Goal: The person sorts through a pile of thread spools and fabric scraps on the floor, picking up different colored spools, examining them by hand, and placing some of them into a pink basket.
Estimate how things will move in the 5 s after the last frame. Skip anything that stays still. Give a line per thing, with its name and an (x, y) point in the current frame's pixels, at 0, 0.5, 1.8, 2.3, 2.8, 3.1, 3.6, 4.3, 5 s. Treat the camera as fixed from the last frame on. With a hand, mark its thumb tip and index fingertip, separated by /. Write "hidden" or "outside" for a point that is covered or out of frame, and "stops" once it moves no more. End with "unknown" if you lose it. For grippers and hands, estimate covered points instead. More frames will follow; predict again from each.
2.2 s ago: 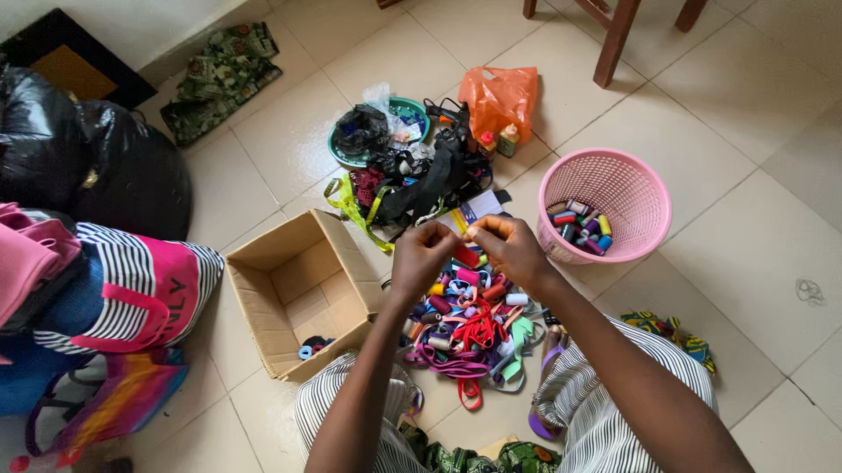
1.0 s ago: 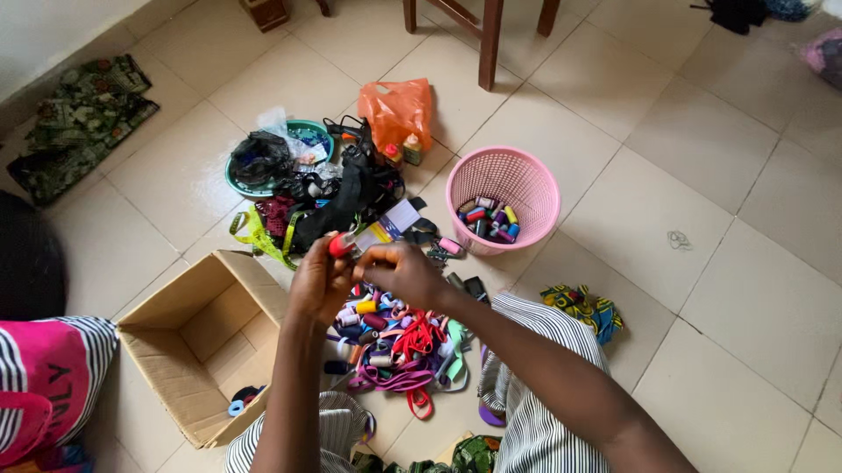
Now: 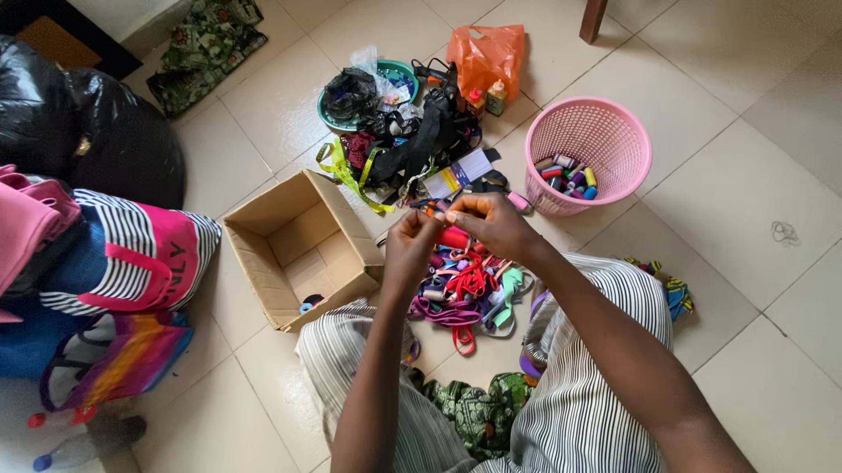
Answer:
red thread spool: (451, 238) (406, 192) (147, 292) (421, 247) (331, 212) (207, 230) (286, 216) (407, 198) (420, 201)
left hand: (435, 218)/(435, 227) (384, 185)/(406, 190) (138, 283)/(147, 298) (419, 210)/(440, 218) (329, 187)/(339, 202) (206, 212)/(224, 237) (254, 192)/(270, 204) (377, 173)/(401, 185) (410, 179)/(409, 195)
right hand: (453, 218)/(449, 223) (445, 227)/(444, 231) (806, 126)/(792, 128) (439, 241)/(437, 242) (487, 200)/(483, 207) (543, 176)/(536, 183) (520, 208)/(515, 221) (427, 221)/(417, 201) (433, 210)/(427, 216)

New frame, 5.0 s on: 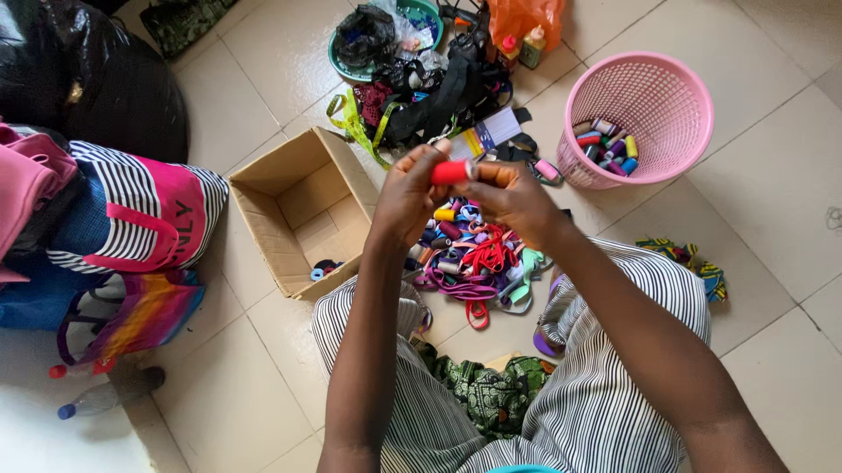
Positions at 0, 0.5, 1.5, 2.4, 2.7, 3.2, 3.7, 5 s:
red thread spool: (450, 172) (461, 172) (470, 203) (463, 195) (456, 214) (460, 191) (457, 206) (469, 204)
left hand: (440, 146)/(438, 165) (445, 147)/(443, 167) (468, 169)/(451, 193) (444, 161)/(438, 180) (455, 173)/(450, 197) (443, 156)/(446, 178) (449, 170)/(438, 187) (463, 172)/(461, 192)
right hand: (465, 183)/(457, 189) (458, 219)/(449, 222) (490, 174)/(481, 181) (455, 228)/(447, 229) (469, 212)/(463, 212) (453, 229)/(447, 222) (472, 207)/(464, 210) (480, 221)/(472, 219)

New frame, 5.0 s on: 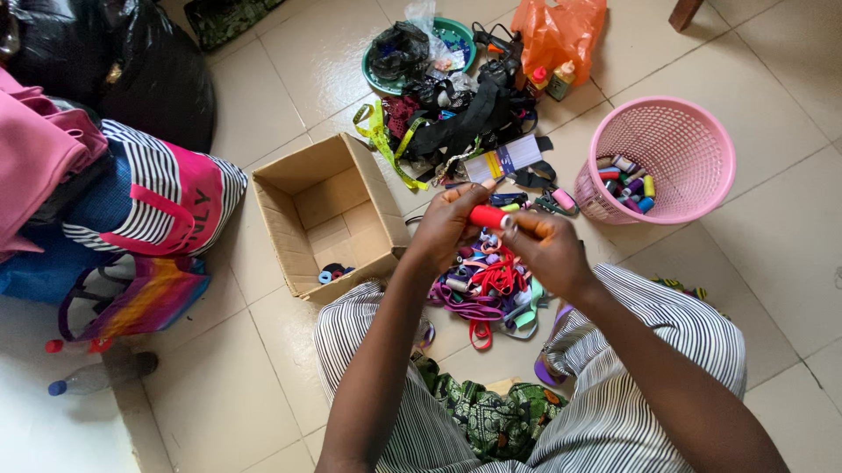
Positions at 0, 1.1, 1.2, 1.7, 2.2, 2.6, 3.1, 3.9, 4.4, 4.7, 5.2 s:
red thread spool: (489, 217) (269, 182) (328, 170) (478, 190) (490, 214) (486, 206) (488, 222) (485, 218) (494, 234) (489, 211) (492, 228)
left hand: (486, 185)/(482, 204) (253, 168)/(274, 193) (309, 153)/(326, 169) (455, 149)/(450, 183) (492, 170)/(487, 193) (468, 169)/(461, 190) (489, 183)/(479, 198) (477, 178)/(467, 199) (501, 191)/(493, 214) (477, 174)/(469, 191) (489, 187)/(476, 211)
right hand: (498, 235)/(490, 233) (610, 185)/(597, 186) (572, 201)/(560, 210) (477, 220)/(463, 188) (503, 206)/(492, 208) (478, 237)/(476, 234) (497, 220)/(495, 221) (491, 226)/(487, 225) (511, 203)/(503, 204) (487, 227)/(485, 224) (509, 202)/(500, 211)

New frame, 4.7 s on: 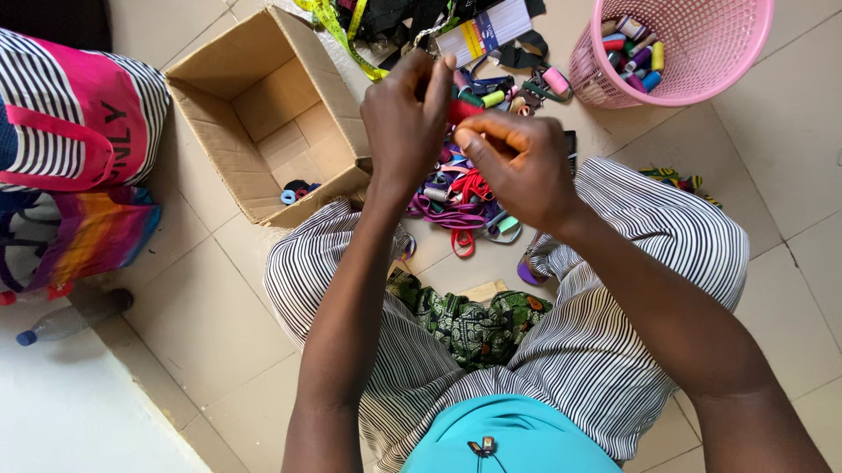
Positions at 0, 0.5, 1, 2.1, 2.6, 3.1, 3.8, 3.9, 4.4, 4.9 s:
red thread spool: (464, 113) (470, 137) (464, 115) (461, 127) (473, 142) (478, 117) (469, 125) (477, 120) (487, 130) (491, 137)
left hand: (446, 59)/(437, 86) (463, 78)/(447, 115) (447, 64)/(453, 97) (452, 73)/(434, 103) (467, 74)/(462, 115) (457, 65)/(442, 103) (468, 73)/(446, 102) (464, 64)/(445, 102) (474, 77)/(465, 118) (491, 82)/(473, 102)
right hand: (463, 138)/(461, 132) (491, 99)/(479, 112) (458, 138)/(454, 138) (480, 123)/(468, 129) (480, 123)/(472, 120) (463, 163)/(455, 156) (476, 138)/(472, 139) (472, 147)/(468, 143) (479, 147)/(474, 139) (510, 113)/(501, 112)

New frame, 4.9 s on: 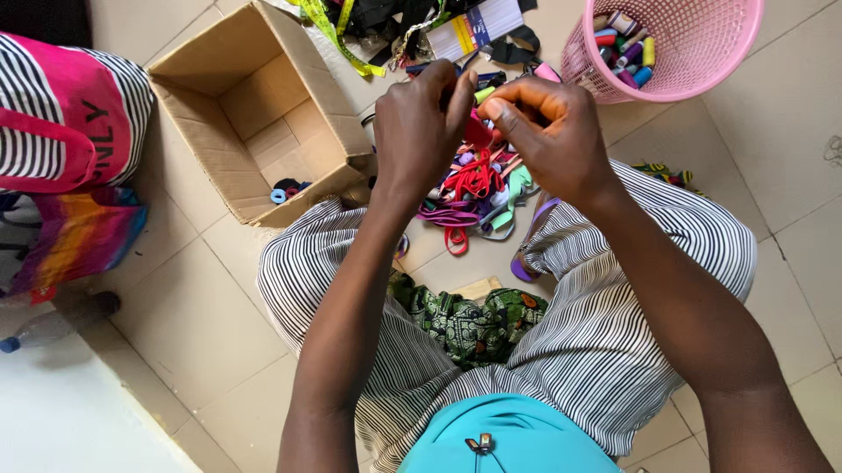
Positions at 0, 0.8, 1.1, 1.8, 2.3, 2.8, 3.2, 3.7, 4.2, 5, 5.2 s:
red thread spool: (475, 131) (470, 142) (458, 114) (457, 121) (468, 130) (460, 109) (469, 136) (451, 115) (462, 143) (464, 111) (470, 134)
left hand: (473, 74)/(455, 95) (467, 81)/(445, 120) (436, 55)/(426, 90) (445, 64)/(431, 93) (460, 62)/(447, 110) (435, 51)/(431, 91) (464, 74)/(458, 114) (429, 55)/(419, 85) (462, 81)/(441, 121) (441, 53)/(440, 99) (461, 70)/(450, 114)
right hand: (493, 105)/(484, 105) (485, 111)/(476, 110) (456, 146)/(449, 137) (476, 119)/(467, 121) (476, 121)/(464, 117) (450, 156)/(445, 151) (474, 123)/(466, 118) (446, 160)/(441, 153) (478, 123)/(467, 124) (455, 148)/(444, 144) (473, 138)/(462, 131)

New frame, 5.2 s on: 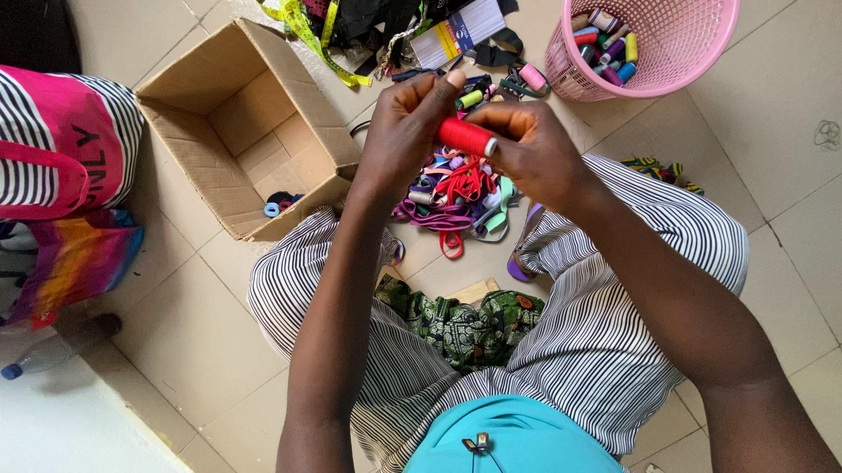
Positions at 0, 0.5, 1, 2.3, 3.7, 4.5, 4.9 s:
red thread spool: (466, 137) (464, 149) (468, 112) (609, 40) hidden hidden hidden
left hand: (454, 74)/(446, 118) (464, 84)/(447, 109) (448, 60)/(433, 95) (407, 79)/(390, 81) (403, 129)/(391, 110) (406, 131)/(399, 121) (424, 131)/(408, 118)
right hand: (469, 141)/(458, 134) (463, 129)/(465, 121) (509, 67)/(490, 75) (618, 36)/(638, 14) (440, 159)/(446, 148) (447, 154)/(448, 150) (452, 144)/(453, 139)

